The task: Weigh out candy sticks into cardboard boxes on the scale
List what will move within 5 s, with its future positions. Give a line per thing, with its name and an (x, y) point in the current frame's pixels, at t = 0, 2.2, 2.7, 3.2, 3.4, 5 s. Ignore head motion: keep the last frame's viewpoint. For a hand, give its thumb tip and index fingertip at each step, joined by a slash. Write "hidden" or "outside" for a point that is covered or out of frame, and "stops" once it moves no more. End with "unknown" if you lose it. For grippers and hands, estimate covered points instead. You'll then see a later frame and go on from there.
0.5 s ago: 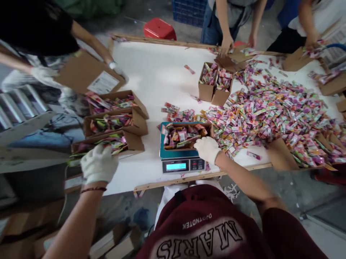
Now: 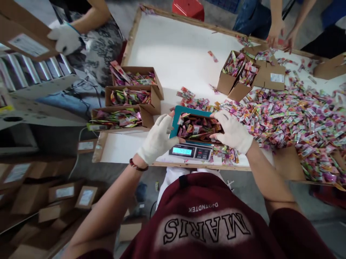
cardboard box of candy sticks: (199, 129) hidden (125, 126) (123, 130) (123, 130) hidden
cardboard box of candy sticks: (295, 163) (263, 144) (202, 121) (202, 124) stops
right hand: (210, 135)/(210, 119) (273, 154)/(273, 152) (213, 137)/(212, 137) (189, 136)/(188, 113) (192, 125)/(186, 121) (279, 139)/(285, 132)

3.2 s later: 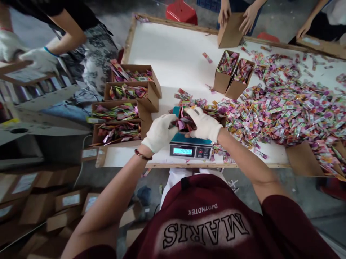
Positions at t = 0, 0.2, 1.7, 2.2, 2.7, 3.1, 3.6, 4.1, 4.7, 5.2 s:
cardboard box of candy sticks: (122, 132) (122, 132) hidden (118, 84) stops
cardboard box of candy sticks: (200, 122) (200, 122) (202, 124) (201, 124) (146, 154) (127, 140) (122, 107) (125, 105) stops
cardboard box of candy sticks: (226, 70) (226, 70) (226, 70) (226, 70) (225, 67) (223, 71) (199, 92) (190, 125) (187, 125) (187, 125)
left hand: (177, 127)/(178, 122) (185, 123)/(185, 124) unknown
right hand: (187, 135)/(185, 112) (190, 123)/(183, 120) (277, 132)/(282, 125) unknown

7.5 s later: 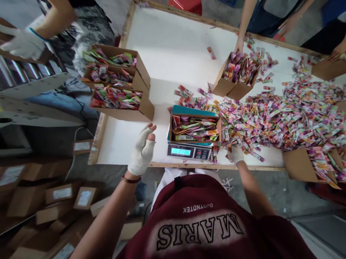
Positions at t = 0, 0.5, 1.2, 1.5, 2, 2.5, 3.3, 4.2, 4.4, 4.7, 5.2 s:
cardboard box of candy sticks: (196, 129) (196, 129) (196, 129) (195, 128) (123, 134) (115, 112) stops
cardboard box of candy sticks: (228, 74) (228, 74) (228, 74) (228, 74) (216, 62) (202, 67) (195, 134) (195, 132) (197, 129) (194, 126) (198, 132)
left hand: (153, 136)/(156, 128) (170, 134)/(170, 121) (161, 128)/(164, 116) (201, 140)/(204, 130) (130, 148)/(143, 143) (124, 121)/(125, 123) (157, 127)/(161, 112) (191, 138)/(187, 122) (199, 138)/(203, 136) (196, 138)/(200, 136) (173, 134)/(177, 127)

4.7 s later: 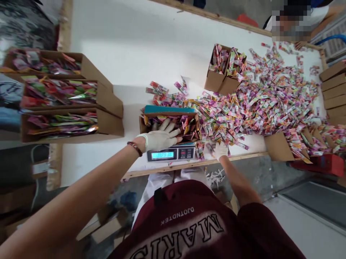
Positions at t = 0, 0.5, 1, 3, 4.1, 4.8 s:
cardboard box of candy sticks: (170, 128) (171, 135) (171, 135) (66, 136) (11, 139) (11, 139)
cardboard box of candy sticks: (217, 68) (217, 68) (217, 68) (177, 123) (162, 133) (166, 134)
small bunch of candy sticks: hidden (215, 130) (167, 128) hidden hidden hidden
left hand: (175, 140)/(180, 137) (136, 145)/(142, 134) (114, 155)/(120, 142) (82, 142)/(86, 146) (127, 134)/(134, 116) (127, 131)/(138, 114)
right hand: (209, 143)/(211, 138) (212, 136)/(213, 133) (219, 129)/(218, 126) (195, 137)/(193, 139) (169, 137)/(159, 128) (173, 137)/(168, 138)

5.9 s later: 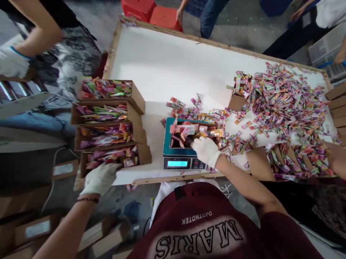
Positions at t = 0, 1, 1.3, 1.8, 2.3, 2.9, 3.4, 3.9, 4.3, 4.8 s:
cardboard box of candy sticks: (114, 158) (114, 140) stops
left hand: (119, 170)/(124, 172) (161, 145)/(162, 132) (162, 145)/(165, 134) (172, 143)/(173, 130) (154, 148)/(155, 136) (154, 152)/(156, 140) (154, 154)/(155, 142) (153, 157)/(154, 145) stops
right hand: (198, 148)/(195, 149) (188, 141)/(184, 136) (219, 132)/(216, 126) (202, 147)/(197, 141) (235, 137)/(240, 118) (217, 150)/(212, 152) (209, 143)/(209, 138) (238, 133)/(236, 127) (191, 145)/(191, 144) (227, 150)/(223, 138)

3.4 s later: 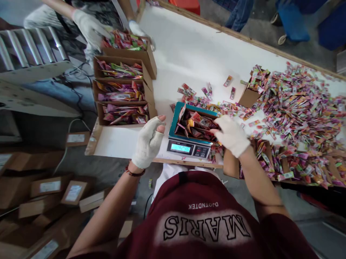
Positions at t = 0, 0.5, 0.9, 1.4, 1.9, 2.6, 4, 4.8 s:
left hand: (163, 127)/(165, 118) (161, 130)/(163, 120) (162, 130)/(164, 121) (162, 129)/(164, 121) (163, 129)/(166, 121) (157, 132)/(158, 123) (182, 117)/(186, 110) (169, 119)/(176, 113)
right hand: (216, 129)/(217, 125) (247, 121)/(246, 116) (197, 129)/(198, 128) (233, 138)/(230, 126) (259, 120)/(259, 106) (250, 119)/(249, 109) (242, 142)/(238, 140) (205, 121)/(205, 128)

